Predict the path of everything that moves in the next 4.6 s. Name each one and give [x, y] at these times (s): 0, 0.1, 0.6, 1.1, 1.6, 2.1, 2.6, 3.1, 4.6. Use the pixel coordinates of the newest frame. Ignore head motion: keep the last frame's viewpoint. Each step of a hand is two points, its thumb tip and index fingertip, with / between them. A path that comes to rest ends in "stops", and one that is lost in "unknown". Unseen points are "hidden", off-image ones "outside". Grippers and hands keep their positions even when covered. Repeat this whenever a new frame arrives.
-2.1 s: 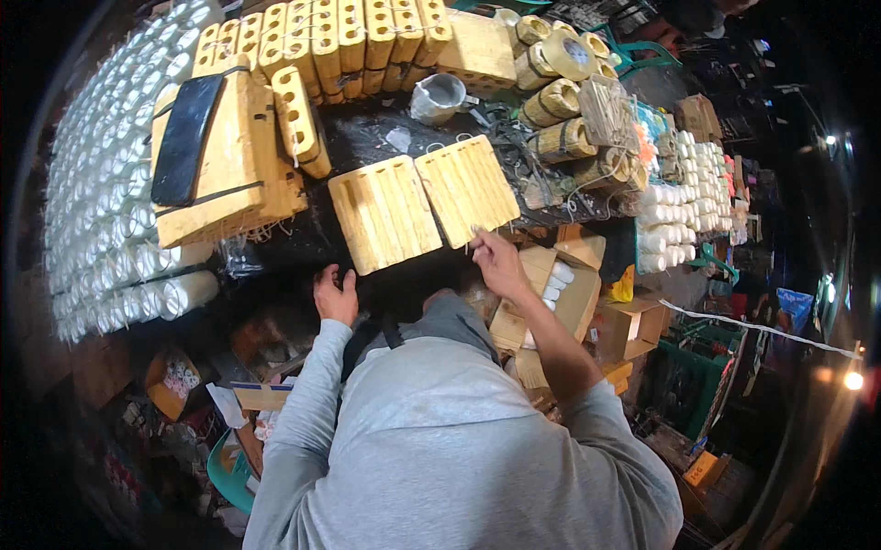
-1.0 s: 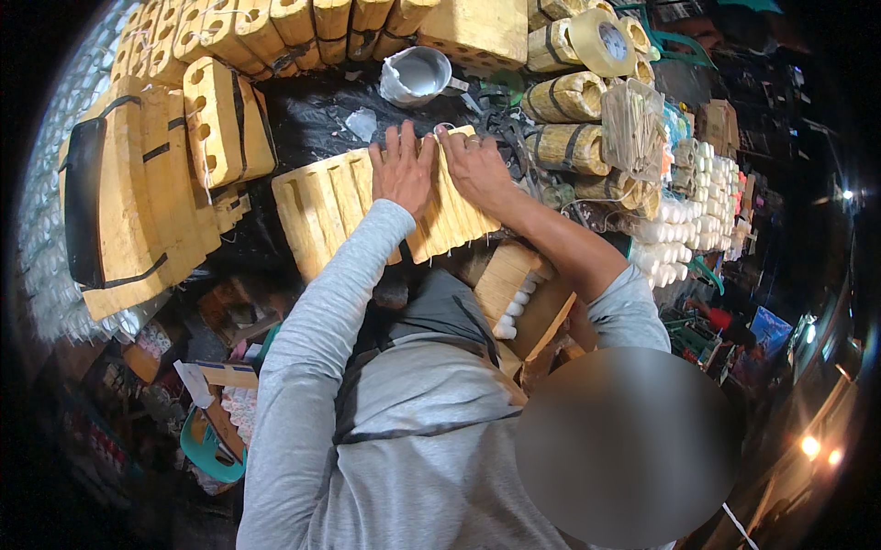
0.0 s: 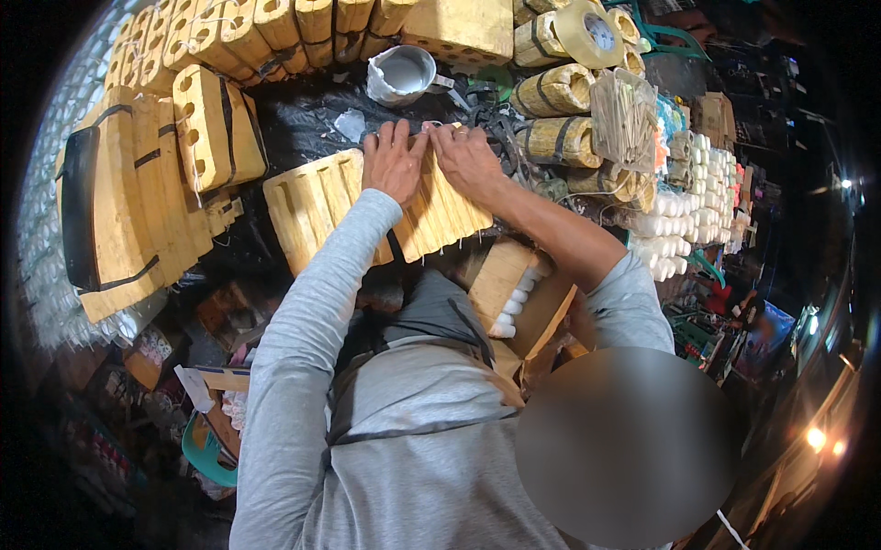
left hand: [413, 156]/[420, 132] [411, 152]/[425, 124] [402, 152]/[419, 128] [399, 147]/[416, 126] [389, 144]/[412, 125] [378, 160]/[418, 129] [386, 148]/[420, 117] [397, 148]/[421, 125] [394, 152]/[414, 126]
right hand: [449, 151]/[436, 123] [448, 147]/[436, 119] [460, 171]/[461, 156] [450, 241]/[452, 241] [452, 240]/[450, 240] [450, 240]/[448, 240] stops

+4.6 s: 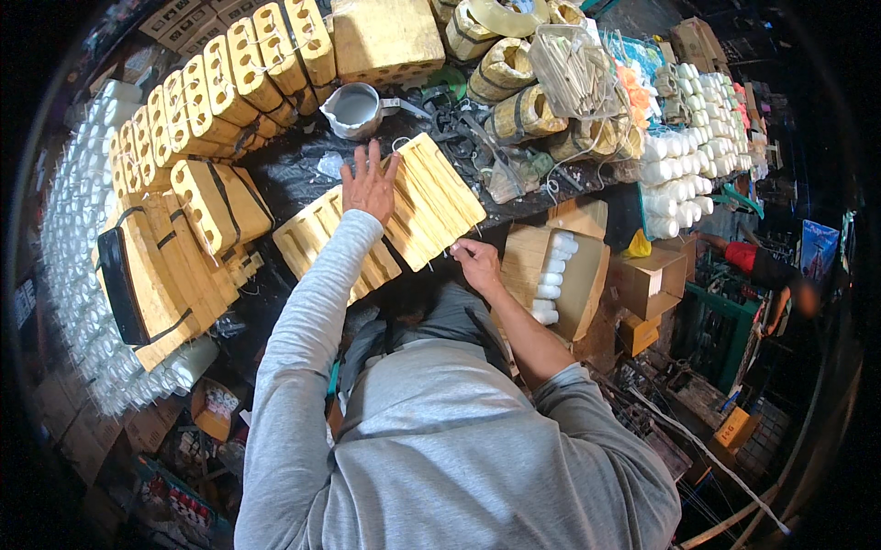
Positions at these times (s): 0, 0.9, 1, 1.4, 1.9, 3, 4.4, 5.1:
yellow grooved mold half: [328, 247] [328, 247] [328, 247] [331, 253] [334, 271] [293, 339] [304, 373] [307, 376]
left hand: [381, 181]/[392, 152] [348, 264]/[339, 251] [328, 312]/[320, 306] [340, 295]/[336, 291] [339, 315]/[347, 308] [328, 403]/[296, 370] [329, 416]/[308, 390] [333, 418]/[315, 396]
right hand: [454, 247]/[453, 248] [474, 270]/[477, 267] [469, 284]/[471, 279] [395, 265]/[403, 257] [394, 232]/[390, 237] [358, 206]/[365, 168] [398, 194]/[379, 176] [400, 188]/[386, 173]

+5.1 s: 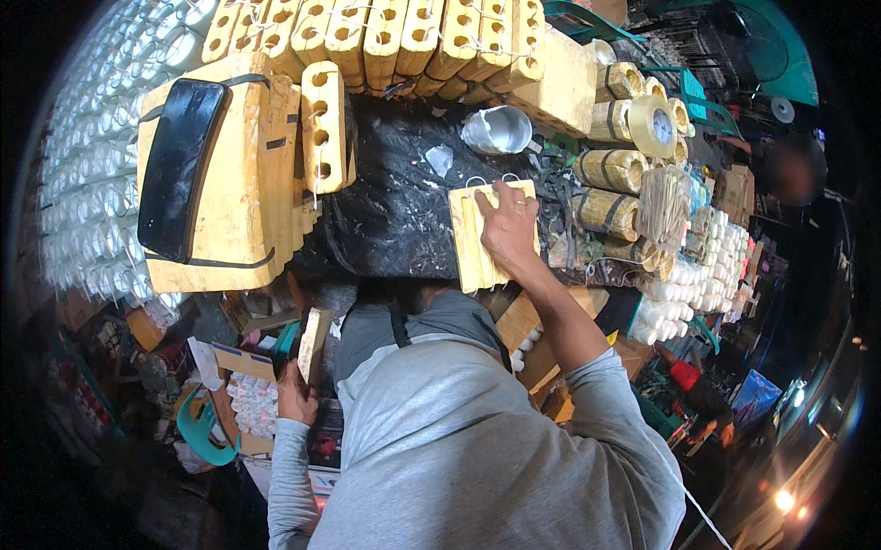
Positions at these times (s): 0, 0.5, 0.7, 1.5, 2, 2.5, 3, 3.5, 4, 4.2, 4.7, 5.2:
right hand: [488, 215]/[481, 194] [446, 185]/[444, 162] [460, 187]/[451, 173] [500, 214]/[486, 193] [502, 209]/[495, 187] [458, 187]/[452, 167] [533, 204]/[520, 188] [534, 204]/[524, 188] [527, 207]/[515, 187] [522, 208]/[513, 192] [526, 209]/[519, 187] [543, 230]/[539, 216]

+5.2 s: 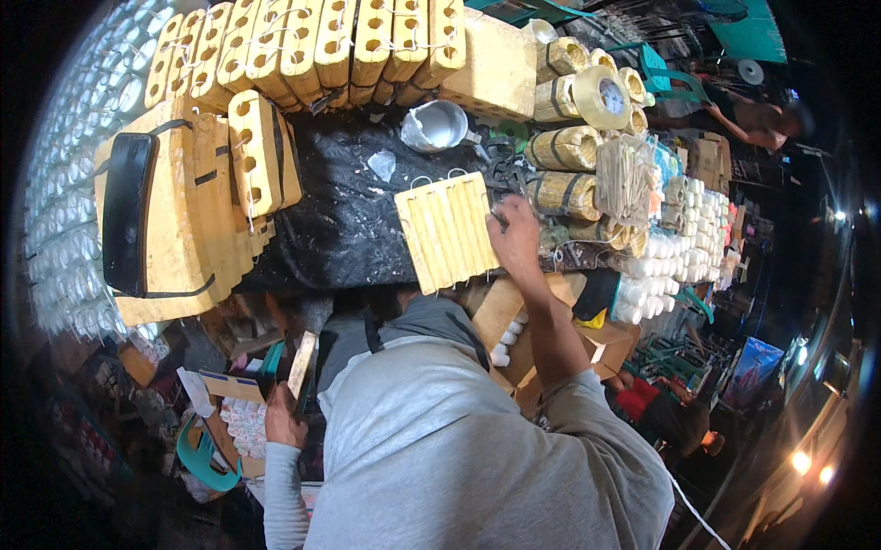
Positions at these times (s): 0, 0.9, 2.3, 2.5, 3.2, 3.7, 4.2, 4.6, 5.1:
yellow grooved mold half: [303, 366] [446, 239] [432, 268] [417, 283] [370, 317] [332, 326] [349, 289] stops
yellow grooved mold half with wicks: [447, 231] [442, 228] [431, 252] [409, 264] [361, 303] [322, 313] [340, 275] stops
left hand: [293, 416]/[285, 386] [433, 279]/[414, 267] [413, 293]/[383, 267] [406, 315]/[368, 262] [349, 341]/[322, 313] [317, 354]/[291, 333] [331, 318]/[303, 292] stops
right hand: [500, 221]/[495, 207] [480, 227]/[488, 209] [452, 280]/[453, 246] [441, 309]/[438, 252] [407, 264]/[390, 216] [382, 205]/[384, 154] [387, 294]/[388, 226] [388, 283]/[387, 246] [398, 267]/[393, 228]

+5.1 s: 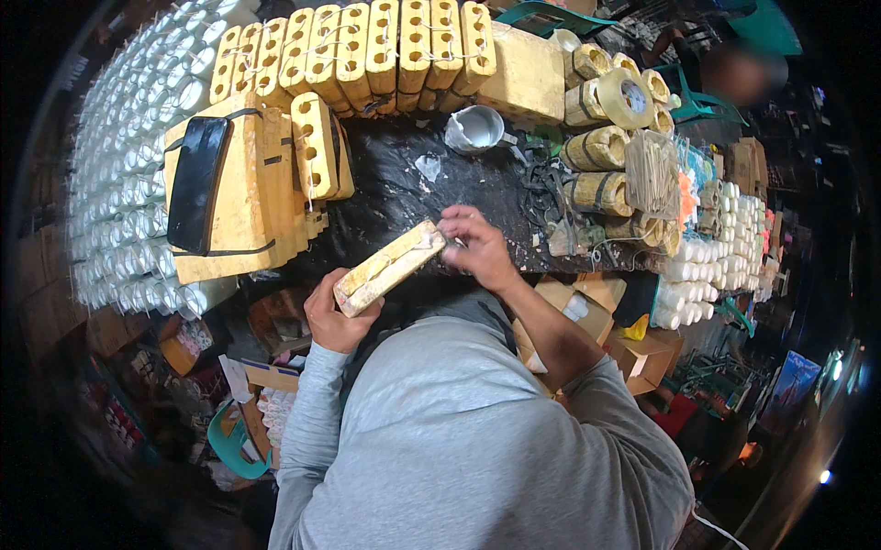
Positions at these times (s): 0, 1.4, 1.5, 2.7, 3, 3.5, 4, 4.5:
right hand: [442, 254]/[438, 219] [416, 287]/[406, 252] [418, 291]/[408, 256] [413, 271]/[410, 243] [428, 190]/[437, 156] [441, 203]/[428, 175] [386, 315]/[372, 268] [393, 340]/[369, 290]

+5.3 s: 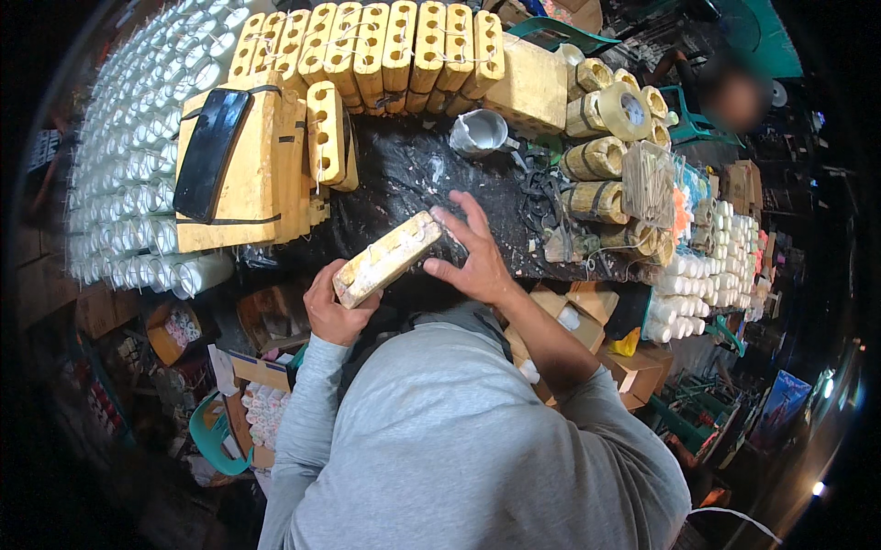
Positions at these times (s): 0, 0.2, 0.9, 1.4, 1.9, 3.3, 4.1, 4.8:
yellow grooved mold half: [391, 264] [386, 265] [392, 268] [388, 269] [398, 258] [377, 294] [407, 282] [408, 283]
yellow grooved mold half with wicks: [383, 252] [378, 253] [383, 257] [378, 258] [390, 246] [366, 284] [401, 270] [403, 271]
black rubber strap: hidden hidden hidden hidden hidden [529, 219] [481, 240] [489, 239]
left hand: [374, 290]/[349, 263] [372, 291]/[346, 262] [382, 288]/[361, 263] [388, 285]/[365, 259] [378, 286]/[352, 253] [346, 331]/[333, 293] [365, 313]/[367, 274] [365, 309]/[369, 275]
right hand: [419, 277]/[424, 220] [412, 273]/[422, 219] [415, 288]/[412, 247] [395, 322]/[383, 253] [462, 274]/[466, 229] [524, 219]/[524, 212] [475, 218]/[480, 202] [487, 236]/[491, 222]

